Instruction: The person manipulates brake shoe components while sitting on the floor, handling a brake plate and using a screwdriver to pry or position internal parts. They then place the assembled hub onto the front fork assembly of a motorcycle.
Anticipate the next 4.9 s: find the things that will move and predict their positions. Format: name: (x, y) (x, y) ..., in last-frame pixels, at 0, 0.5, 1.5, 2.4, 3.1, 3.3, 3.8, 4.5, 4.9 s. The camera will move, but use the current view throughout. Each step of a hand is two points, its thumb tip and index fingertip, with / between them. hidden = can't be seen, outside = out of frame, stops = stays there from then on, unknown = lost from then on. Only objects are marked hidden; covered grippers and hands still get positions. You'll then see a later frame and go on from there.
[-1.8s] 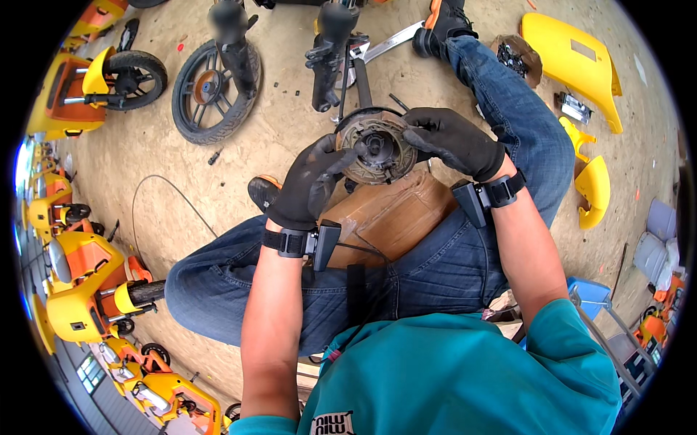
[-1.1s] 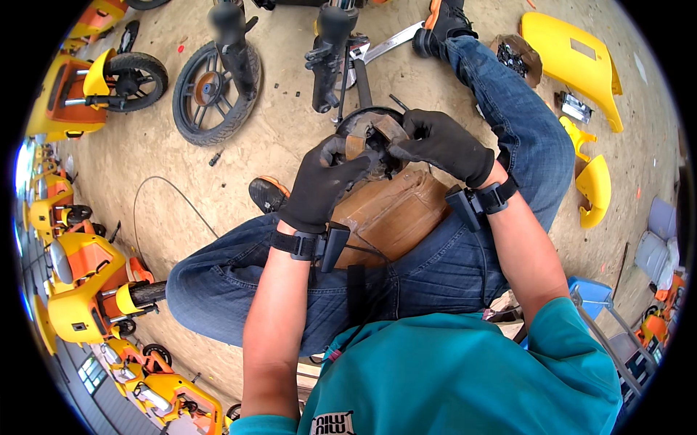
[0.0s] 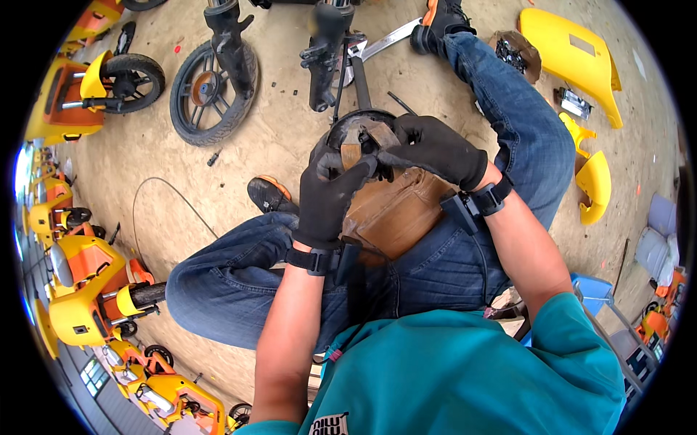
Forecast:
left hand: (365, 167)/(360, 170) (368, 168)/(365, 172) (367, 162)/(361, 162) (369, 168)/(354, 144) (373, 167)/(363, 180) (375, 165)/(366, 175) (376, 161)/(367, 162) (383, 171)/(371, 174) (380, 175)/(371, 167)
right hand: (382, 157)/(407, 154) (384, 161)/(407, 157) (387, 159)/(409, 156) (384, 162)/(404, 162) (390, 164)/(406, 163) (391, 163)/(405, 163) (394, 159)/(408, 162) (398, 161)/(408, 161) (389, 181)/(399, 155)

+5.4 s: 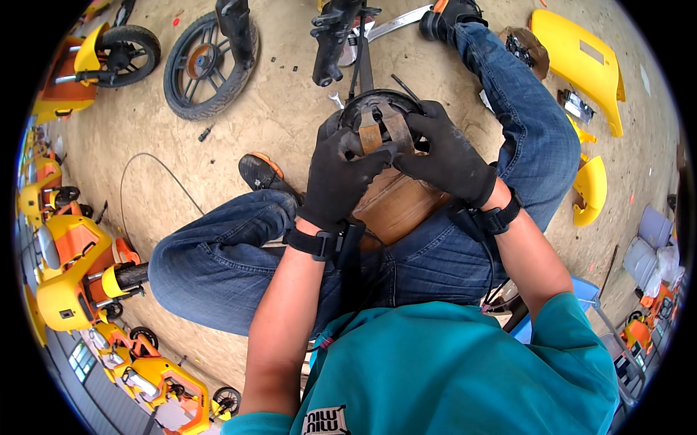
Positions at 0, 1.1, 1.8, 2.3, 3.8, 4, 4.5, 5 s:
left hand: (390, 155)/(378, 149) (390, 158)/(381, 139) (386, 156)/(374, 147) (386, 150)/(374, 155) (377, 150)/(367, 147) (382, 149)/(370, 142) (385, 147)/(367, 119) (378, 148)/(347, 130)
right hand: (396, 158)/(395, 125) (393, 162)/(390, 120) (398, 156)/(404, 117) (399, 149)/(405, 87) (397, 139)/(402, 107) (387, 131)/(391, 106) (392, 132)/(395, 107) (390, 129)/(400, 110)

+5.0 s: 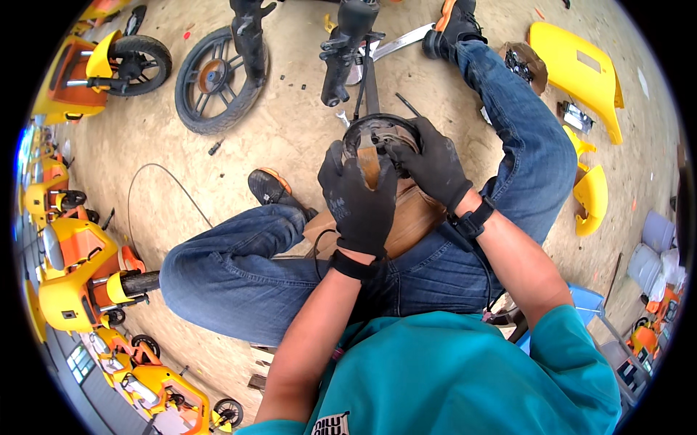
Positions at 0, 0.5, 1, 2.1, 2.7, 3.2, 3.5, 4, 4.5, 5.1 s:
left hand: (383, 165)/(354, 148) (388, 171)/(374, 170) (368, 170)/(333, 156) (365, 171)/(355, 158) (368, 167)/(349, 147) (362, 164)/(349, 143) (351, 165)/(358, 143) (374, 163)/(371, 141) (382, 170)/(378, 151) (379, 167)/(377, 149)
right hand: (395, 147)/(404, 129) (393, 149)/(398, 129) (389, 151)/(388, 125) (397, 147)/(391, 127) (398, 150)/(393, 126) (399, 152)/(393, 126) (409, 140)/(398, 129) (422, 121)/(403, 131) (419, 132)/(412, 114) (445, 96)/(441, 106)

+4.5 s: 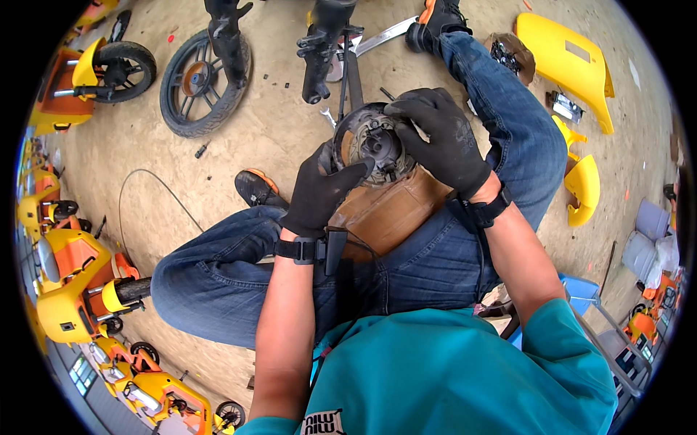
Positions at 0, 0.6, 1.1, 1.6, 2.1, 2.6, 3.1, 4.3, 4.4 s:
round drum brake plate with brake shoes: (375, 145) (376, 144) (384, 141) (382, 140) (383, 142) (380, 139) (385, 103) (357, 45) (356, 58)
left hand: (366, 166)/(362, 147) (363, 164)/(361, 146) (333, 140)/(358, 142) (336, 155)/(365, 157) (326, 144)/(365, 162) (331, 142)/(359, 145) (342, 149)/(350, 156) (334, 158)/(340, 157) (330, 159)/(336, 157)
right hand: (402, 127)/(394, 109) (429, 89)/(426, 99) (394, 115)/(388, 112) (409, 106)/(386, 100) (409, 110)/(392, 105) (397, 121)/(391, 105) (395, 108)/(400, 82) (376, 81)/(396, 56) (365, 82)/(383, 49)

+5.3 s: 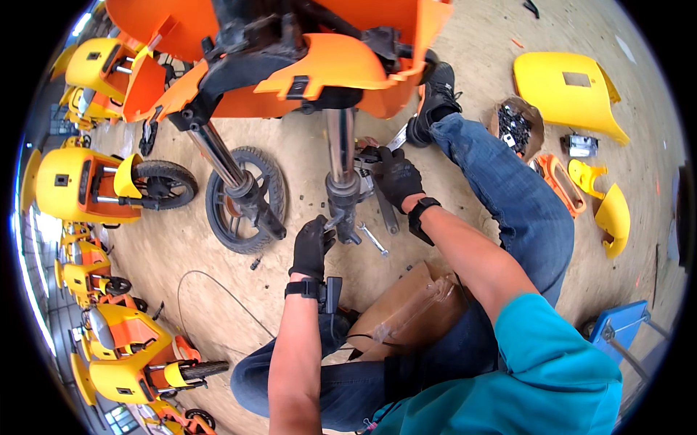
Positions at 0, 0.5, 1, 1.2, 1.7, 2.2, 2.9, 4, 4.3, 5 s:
round drum brake plate with brake shoes: (368, 165) (359, 191) (361, 185) (365, 183) (362, 184) (362, 181) (361, 184) (358, 191) (359, 194) (363, 196)
left hand: (323, 219)/(329, 220) (336, 216)/(338, 216) (355, 212)/(363, 205) (350, 209)/(358, 203) (362, 201)/(363, 193) (365, 207)/(366, 196) (354, 201)/(362, 195) (351, 205)/(351, 199) (347, 202)/(343, 192) (344, 198)/(339, 190)
right hand: (379, 171)/(381, 152) (375, 201)/(352, 178) (369, 177)/(353, 158) (382, 165)/(371, 152) (370, 178)/(362, 162) (368, 165)/(362, 152) (374, 159)/(372, 151) (362, 160)/(362, 154) (372, 147)/(370, 142) (393, 170)/(390, 170)

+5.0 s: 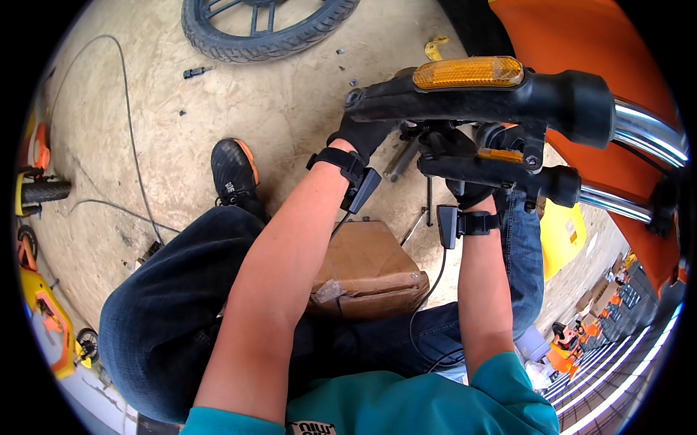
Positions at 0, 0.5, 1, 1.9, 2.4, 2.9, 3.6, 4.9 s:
round drum brake plate with brake shoes: (414, 127) (416, 125) (414, 123) (416, 125) (424, 126) (429, 129) (430, 130) (445, 138)
left hand: (401, 109)/(402, 96) (406, 108)/(405, 94) (399, 104)/(400, 98) (398, 105)/(397, 96) (399, 104)/(400, 97) (396, 110)/(399, 101) (396, 112)/(399, 103) (404, 123)/(406, 116)
right hand: (459, 140)/(446, 131) (475, 148)/(468, 134) (488, 147)/(480, 132) (505, 159)/(501, 132) (522, 153)/(510, 130) (518, 151)/(508, 122) (525, 149)/(508, 125) (501, 155)/(488, 136)

